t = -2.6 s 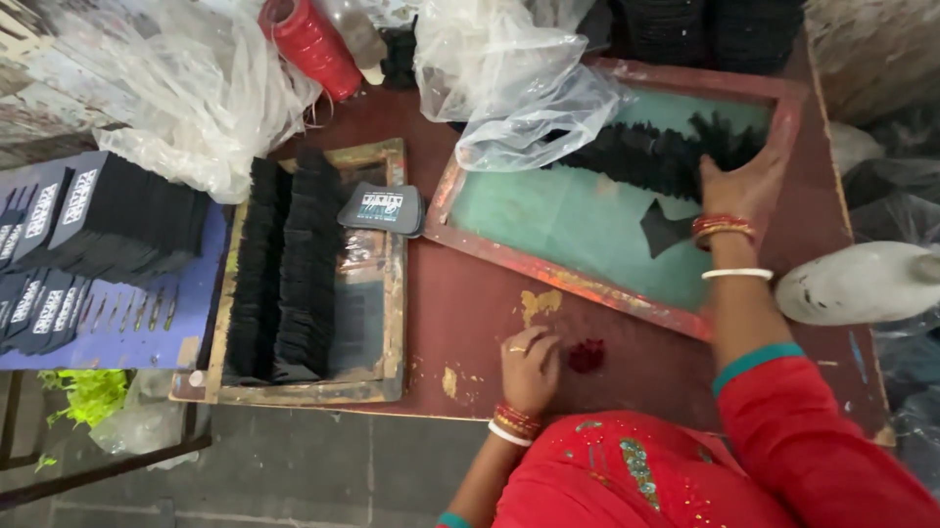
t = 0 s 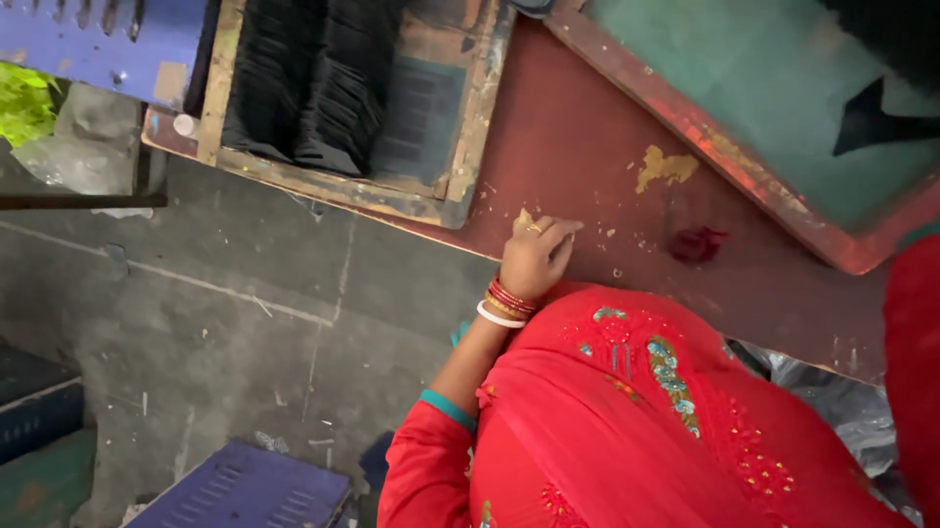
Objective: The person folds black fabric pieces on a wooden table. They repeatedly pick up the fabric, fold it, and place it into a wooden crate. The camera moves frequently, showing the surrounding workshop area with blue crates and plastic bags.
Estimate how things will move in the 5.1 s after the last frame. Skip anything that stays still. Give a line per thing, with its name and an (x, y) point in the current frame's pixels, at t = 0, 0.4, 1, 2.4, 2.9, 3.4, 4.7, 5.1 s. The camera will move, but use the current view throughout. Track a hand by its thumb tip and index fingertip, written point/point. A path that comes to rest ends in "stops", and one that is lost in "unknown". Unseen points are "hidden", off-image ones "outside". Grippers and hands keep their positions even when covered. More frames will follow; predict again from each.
bunch of black fabric pieces: hidden (880, 170) (508, 205) (556, 218) (555, 196) (548, 166) (560, 156) (550, 167)
left hand: (567, 237)/(576, 225) (558, 252)/(555, 224) (539, 223)/(523, 181) (538, 249)/(526, 197) (543, 223)/(529, 163) (540, 201)/(520, 156) (566, 197)/(527, 140) (566, 201)/(509, 149)

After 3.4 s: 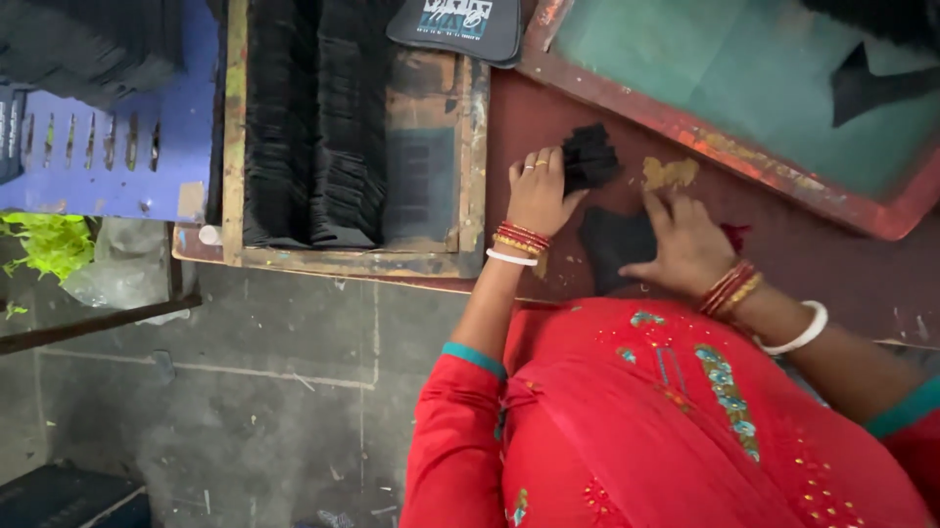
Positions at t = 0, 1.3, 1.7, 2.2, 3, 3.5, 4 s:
bunch of black fabric pieces: (587, 155) (600, 143) (592, 154) (569, 149) stops
small dark red rag: (733, 236) (733, 236) (733, 236) (717, 235) (716, 239) (715, 242) (825, 226)
black fabric cutout: hidden hidden hidden hidden (649, 208) (642, 218) (467, 229)
left hand: (583, 191)/(558, 150) (609, 183)/(562, 133) (612, 186)/(548, 143) (644, 248)/(645, 231) (646, 253)/(637, 234) (624, 255)/(610, 244) (547, 236)/(535, 228)
right hand: (624, 266)/(646, 182) (614, 179)/(608, 103) (700, 181)/(686, 144) (725, 239)/(716, 227) (671, 246)/(663, 238) (724, 243)/(712, 233) (858, 228)/(848, 217)

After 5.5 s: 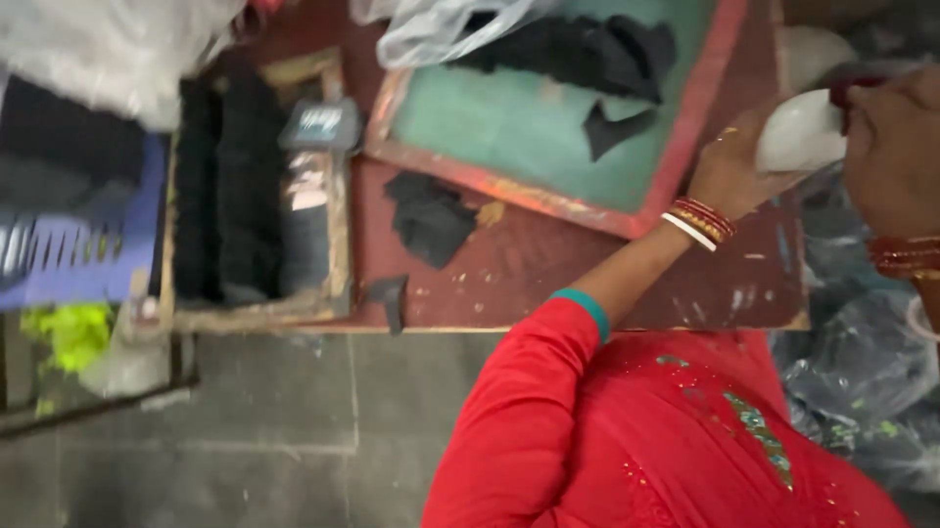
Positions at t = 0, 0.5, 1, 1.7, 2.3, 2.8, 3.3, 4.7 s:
bunch of black fabric pieces: (430, 217) (436, 209) (396, 230) (254, 299) stops
small dark red rag: (849, 94) hidden hidden (495, 269) (505, 261) (514, 254) (473, 257) hidden
white plastic bottle: (803, 132) (773, 150) stops
black fabric cutout: hidden hidden hidden (470, 264) (349, 291) (349, 291) hidden hidden
black fabric cutout: hidden hidden hidden hidden (474, 260) (390, 282) (352, 293) hidden
left hand: (800, 164)/(780, 104) (446, 190)/(412, 174) (484, 268)/(458, 251) (466, 286)/(446, 270) (489, 277)/(476, 266) (405, 304)/(390, 303) (470, 284)/(456, 270) (496, 280)/(481, 262)

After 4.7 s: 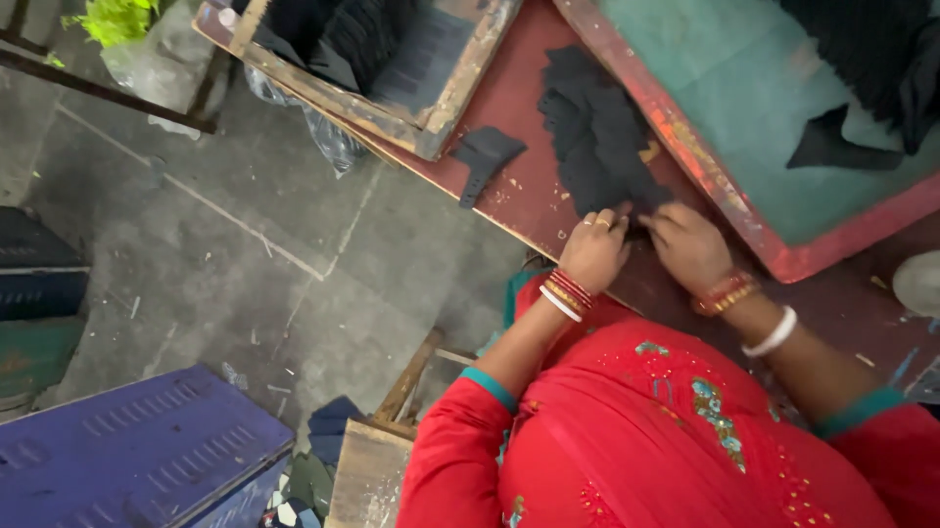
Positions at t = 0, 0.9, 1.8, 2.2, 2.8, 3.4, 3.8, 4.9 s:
small dark red rag: hidden (673, 228) (674, 238) (666, 225) (647, 246) hidden hidden hidden
black fabric cutout: (640, 202) (484, 165) hidden hidden hidden hidden hidden hidden
black fabric cutout: hidden (637, 222) (475, 158) (472, 158) (472, 158) hidden hidden hidden
black fabric cutout: hidden hidden hidden (640, 210) (636, 206) (645, 212) (646, 206) (481, 156)
left hand: (627, 246)/(624, 219) (604, 240)/(585, 209) (488, 181)/(458, 166) (624, 246)/(618, 218) (610, 238)/(604, 211) (632, 253)/(622, 214) (632, 241)/(621, 217) (634, 248)/(623, 227)
right hand: (652, 233)/(641, 222) (687, 233)/(680, 224) (689, 241)/(683, 230) (682, 233)/(675, 221) (661, 256)/(650, 246) (678, 238)/(672, 229) (658, 244)/(648, 233) (663, 244)/(661, 239)

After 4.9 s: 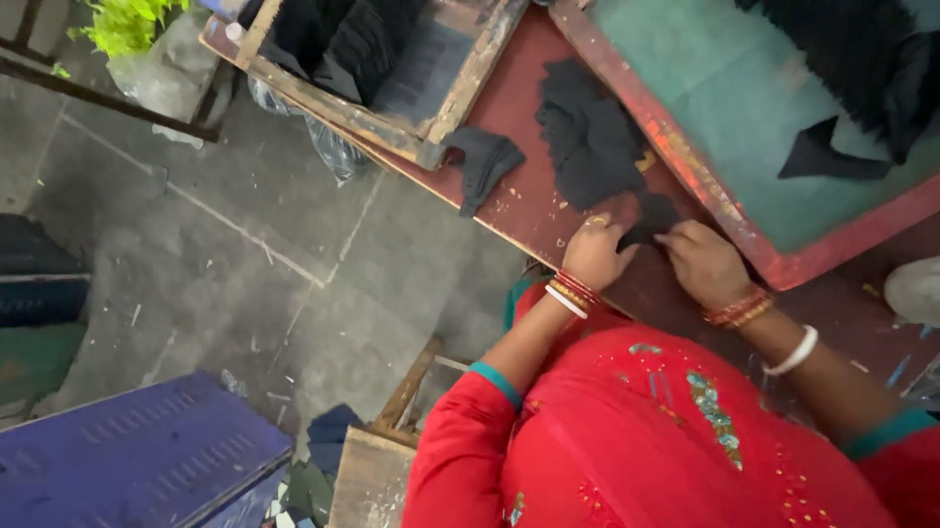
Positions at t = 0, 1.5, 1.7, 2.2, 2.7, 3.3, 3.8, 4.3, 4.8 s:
small dark red rag: hidden hidden (672, 238) hidden hidden hidden (663, 248) (657, 246) (652, 244)
black fabric cutout: (651, 217) (479, 153) (479, 153) (479, 153) (479, 153) hidden hidden hidden hidden
black fabric cutout: hidden (623, 209) (624, 220) (634, 219) (627, 224) (483, 157) hidden hidden hidden
left hand: (635, 250)/(624, 230) (610, 242)/(604, 217) (591, 232)/(577, 208) (620, 256)/(611, 228) (610, 250)/(600, 229) (614, 250)/(604, 224) (600, 237)/(590, 218) (610, 246)/(598, 219) (610, 244)/(597, 227)
right hand: (664, 247)/(662, 242) (641, 248)/(626, 236) (679, 252)/(669, 242) (669, 241)/(662, 232) (662, 263)/(647, 254) (658, 234)/(653, 227) (669, 254)/(657, 246) (659, 236)/(653, 228) (658, 254)/(650, 245)

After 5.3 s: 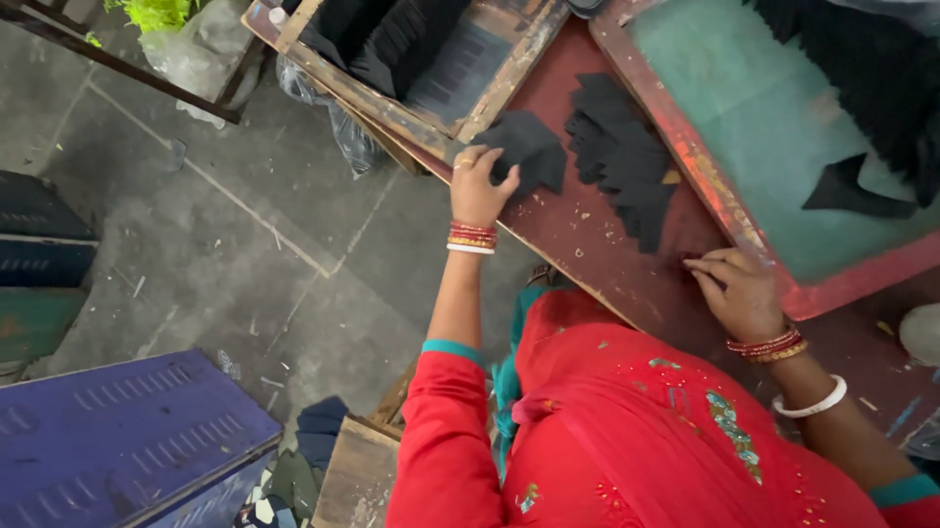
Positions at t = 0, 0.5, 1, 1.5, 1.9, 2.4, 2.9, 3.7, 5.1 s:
small dark red rag: (690, 264) (688, 264) (690, 255) (691, 253) (692, 251) (693, 248) (685, 237) (671, 219) hidden
black fabric cutout: hidden hidden (643, 204) (646, 229) (640, 223) (538, 174) (534, 177) (534, 177) hidden
black fabric cutout: hidden hidden hidden hidden hidden (641, 210) (641, 213) (660, 272) (660, 272)
black fabric cutout: hidden hidden hidden hidden hidden hidden hidden (641, 176) (615, 210)
left hand: (509, 164)/(492, 149) (534, 205)/(532, 182) (626, 222)/(602, 214) (618, 255)/(621, 230) (621, 251)/(612, 229) (582, 209)/(540, 183) (618, 244)/(619, 223) (636, 207)/(623, 185) (617, 227)/(607, 207)
right hand: (698, 273)/(691, 262) (697, 274)/(690, 262) (696, 264)/(691, 254) (677, 252)/(675, 244) (656, 261)/(646, 249) (700, 253)/(694, 243) (662, 240)/(656, 230) (680, 223)/(679, 213) (627, 204)/(620, 195)

